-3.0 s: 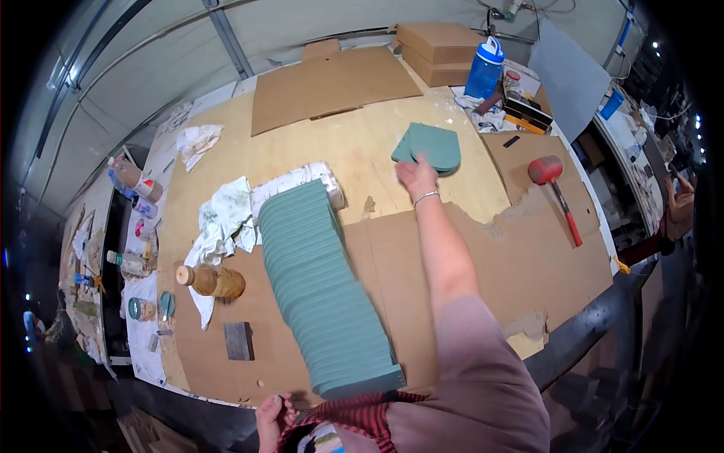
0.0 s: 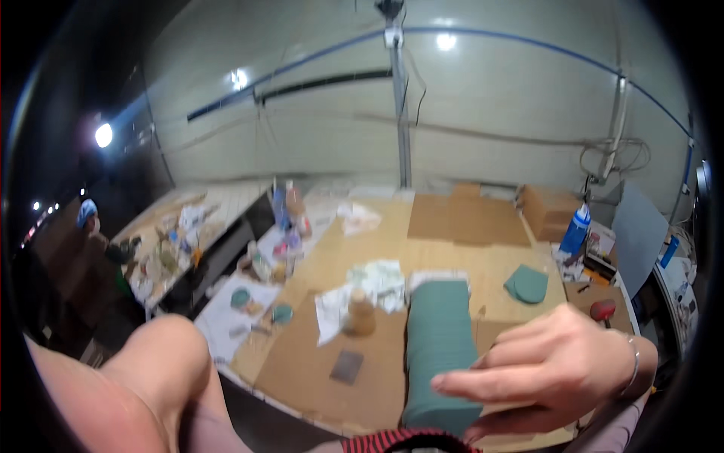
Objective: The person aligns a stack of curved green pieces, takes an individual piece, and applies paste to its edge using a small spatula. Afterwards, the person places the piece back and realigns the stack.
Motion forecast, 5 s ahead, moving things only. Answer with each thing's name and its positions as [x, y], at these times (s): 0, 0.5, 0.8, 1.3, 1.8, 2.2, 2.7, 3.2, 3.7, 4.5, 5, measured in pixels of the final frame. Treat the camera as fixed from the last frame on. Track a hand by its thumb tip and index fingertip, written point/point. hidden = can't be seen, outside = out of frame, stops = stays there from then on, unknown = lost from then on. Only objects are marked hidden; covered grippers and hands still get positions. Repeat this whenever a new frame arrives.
long stack of curved green pieces: [441, 351] [441, 351] [441, 351] [439, 360] [437, 353] [438, 352] [435, 358] [436, 354] [436, 356] [476, 357] [476, 357]
right hand: [467, 425]/[439, 384] [485, 392]/[473, 360] [487, 369]/[481, 346] [448, 434]/[476, 401] [439, 420]/[471, 390] [472, 368]/[490, 346] [436, 311]/[450, 290] [466, 313]/[461, 315] [450, 311]/[465, 296] [494, 390]/[516, 349] [520, 396]/[515, 383]

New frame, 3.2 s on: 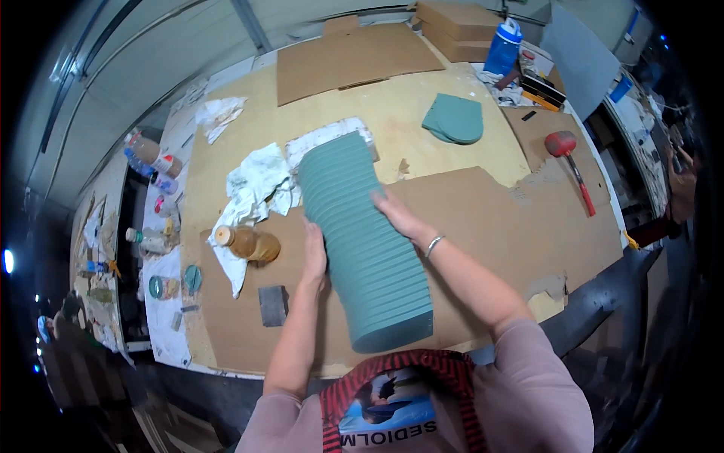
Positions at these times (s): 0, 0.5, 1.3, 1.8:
long stack of curved green pieces: [362, 242] [365, 259] [407, 266] [407, 266]
left hand: [314, 227]/[315, 220] [279, 226]/[287, 212] [450, 258]/[470, 220] [510, 327]/[520, 293]
right hand: [375, 188]/[372, 185] [348, 201]/[363, 167] [441, 363]/[462, 295] [485, 292]/[473, 270]

